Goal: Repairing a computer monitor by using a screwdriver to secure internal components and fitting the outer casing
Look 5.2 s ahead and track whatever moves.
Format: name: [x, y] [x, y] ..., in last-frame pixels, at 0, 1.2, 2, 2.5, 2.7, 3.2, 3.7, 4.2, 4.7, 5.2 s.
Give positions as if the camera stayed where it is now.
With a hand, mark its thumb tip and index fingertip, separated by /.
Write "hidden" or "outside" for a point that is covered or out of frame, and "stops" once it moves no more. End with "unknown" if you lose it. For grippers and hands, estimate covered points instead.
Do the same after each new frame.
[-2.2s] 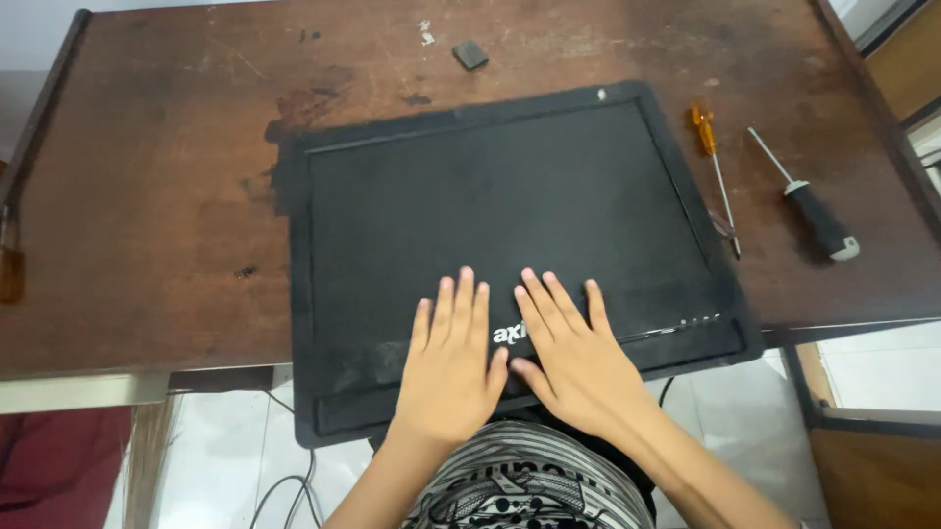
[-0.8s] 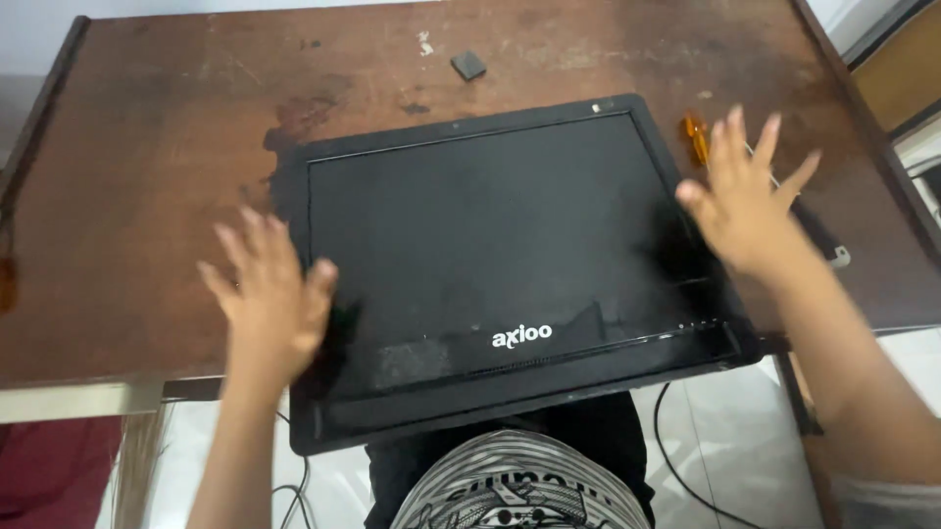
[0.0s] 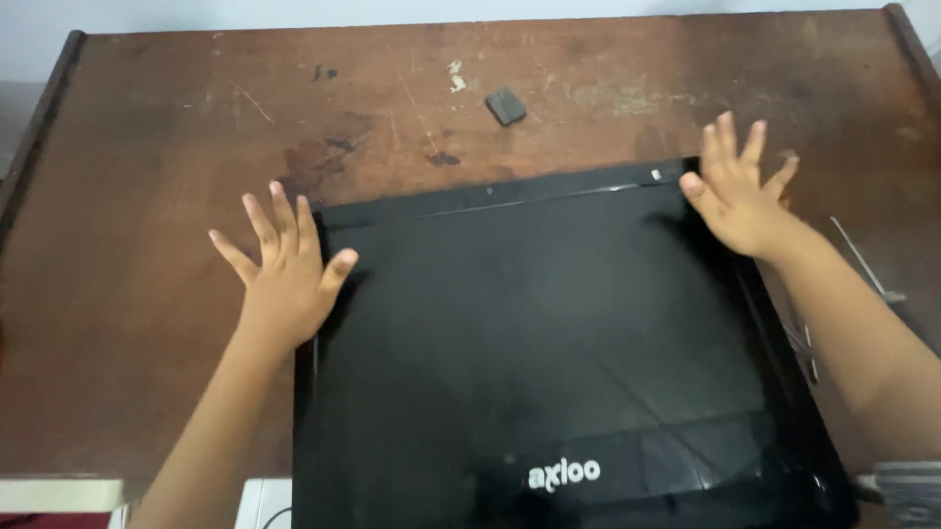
left hand: [351, 247]/[292, 194] [473, 97]/[470, 38] [482, 111]/[468, 52] [308, 101]/[236, 1] [295, 117]/[223, 21] [275, 172]/[223, 106] [420, 149]/[410, 188] [401, 152]/[386, 177] [369, 171]/[355, 193] [338, 182]/[334, 197]
right hand: [682, 172]/[711, 121] [497, 116]/[489, 74] [496, 124]/[495, 93] [443, 124]/[428, 103] [410, 146]/[386, 124] [349, 179]/[346, 159] [419, 165]/[447, 188] [448, 148]/[474, 170] [497, 149]/[516, 177] [658, 140]/[675, 170]

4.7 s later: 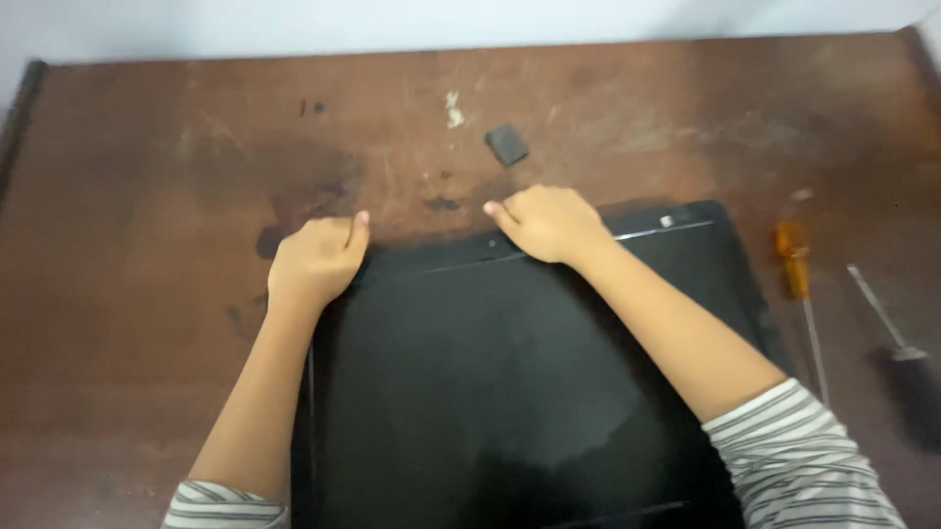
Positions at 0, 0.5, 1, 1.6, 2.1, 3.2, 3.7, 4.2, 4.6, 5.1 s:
black Axioo monitor: [544, 411] [544, 411] [544, 411] [544, 411] [544, 411] [527, 402] [537, 403] [535, 400] [539, 413] [539, 413]
left hand: [364, 220]/[349, 241] [331, 229]/[327, 240] [512, 193]/[495, 218] [465, 192]/[453, 201] [324, 214]/[323, 257] [304, 397]/[277, 373] [309, 388]/[278, 362] [313, 395]/[287, 375] [315, 408]/[291, 391] [356, 433]/[302, 388]
right hand: [497, 201]/[517, 224] [664, 182]/[680, 209] [512, 197]/[538, 218] [550, 184]/[571, 201] [700, 180]/[710, 205] [761, 336]/[752, 361] [764, 271]/[771, 277] [750, 224]/[743, 241] [552, 244]/[517, 200] [551, 363]/[542, 302]

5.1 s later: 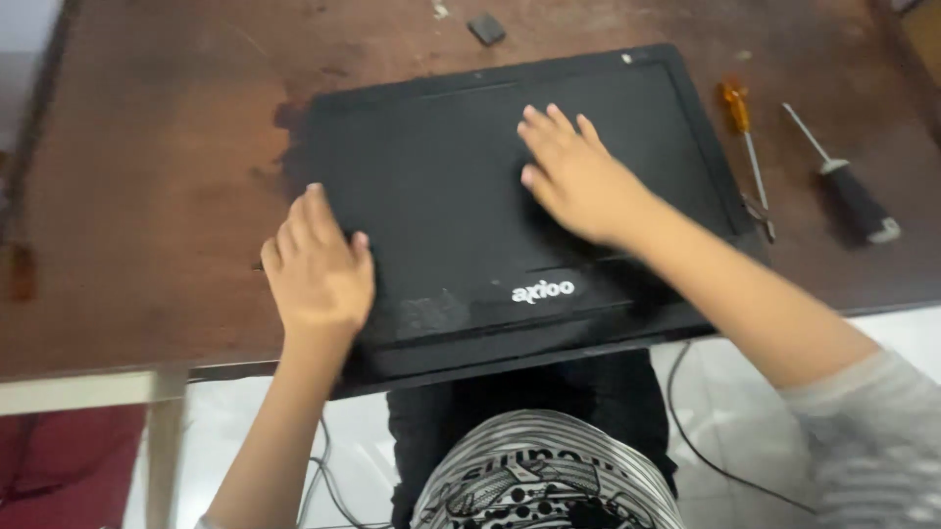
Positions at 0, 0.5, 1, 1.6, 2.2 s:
black Axioo monitor: [526, 217] [526, 217] [526, 217] [527, 222] [569, 214]
left hand: [369, 242]/[322, 195] [517, 316]/[498, 257] [509, 312]/[495, 260] [358, 319]/[318, 271] [340, 309]/[332, 272]
right hand: [528, 175]/[518, 129] [530, 309]/[523, 246] [940, 262]/[873, 206] [755, 286]/[744, 278] [849, 288]/[827, 345]

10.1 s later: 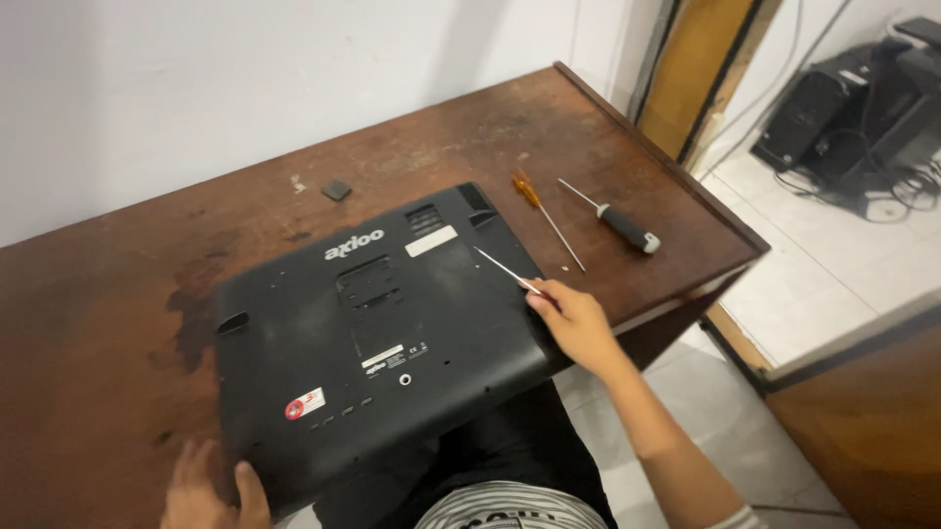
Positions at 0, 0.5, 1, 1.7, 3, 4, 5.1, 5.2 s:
black Axioo monitor: [390, 342] [390, 327] [395, 312] stops
screwdriver with clear and red handle: [526, 284] [513, 289] [478, 289] [492, 277] [173, 366] [187, 346] [238, 368] [234, 367]
left hand: [243, 465]/[206, 438] [301, 424]/[266, 390] [315, 409]/[269, 378] [311, 407]/[269, 377] [288, 431]/[253, 407] [167, 442]/[166, 439] [215, 438]/[232, 433] [220, 435]/[236, 431]
right hand: [533, 298]/[528, 284] [522, 299]/[511, 269] [482, 294]/[473, 284] [497, 288]/[492, 277] [153, 388]/[159, 371] [173, 364]/[182, 360] [205, 410]/[228, 389] [200, 414]/[224, 393]

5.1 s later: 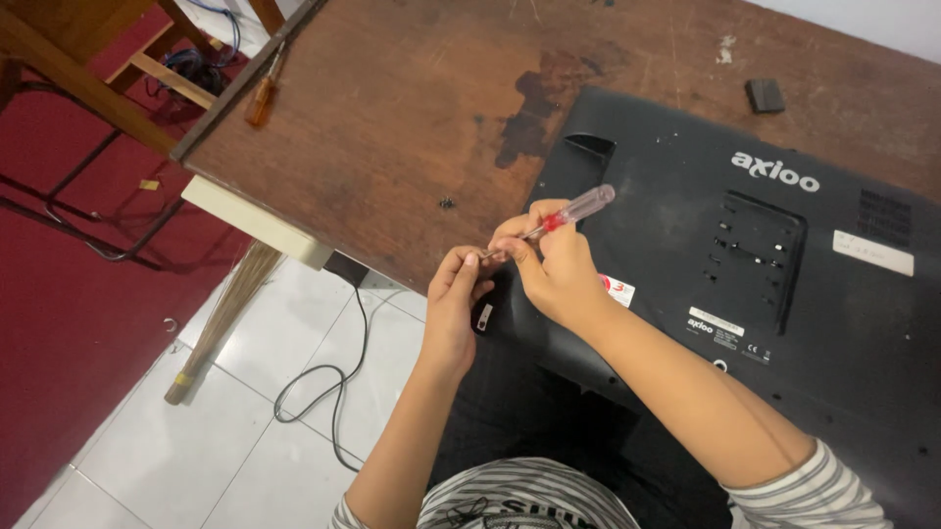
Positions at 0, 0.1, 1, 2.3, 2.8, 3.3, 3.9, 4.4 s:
screwdriver with clear and red handle: [553, 223] [552, 219] [604, 162] [501, 246] [493, 256] [491, 268] [487, 274] [483, 280]
small dark screw: [482, 257] [484, 257] [522, 234] hidden hidden hidden hidden hidden
left hand: [473, 253]/[486, 263] [476, 254]/[488, 263] [507, 341]/[481, 295] [483, 329]/[482, 293] [484, 330]/[481, 294] [484, 327]/[480, 293] [489, 312]/[478, 309] [467, 306]/[480, 296]
right hand: [496, 232]/[528, 233] [492, 233]/[523, 232] [566, 172]/[582, 177] [474, 273]/[489, 263] [472, 285]/[485, 268] [471, 307]/[486, 303] [476, 311]/[480, 305] [475, 306]/[472, 304]

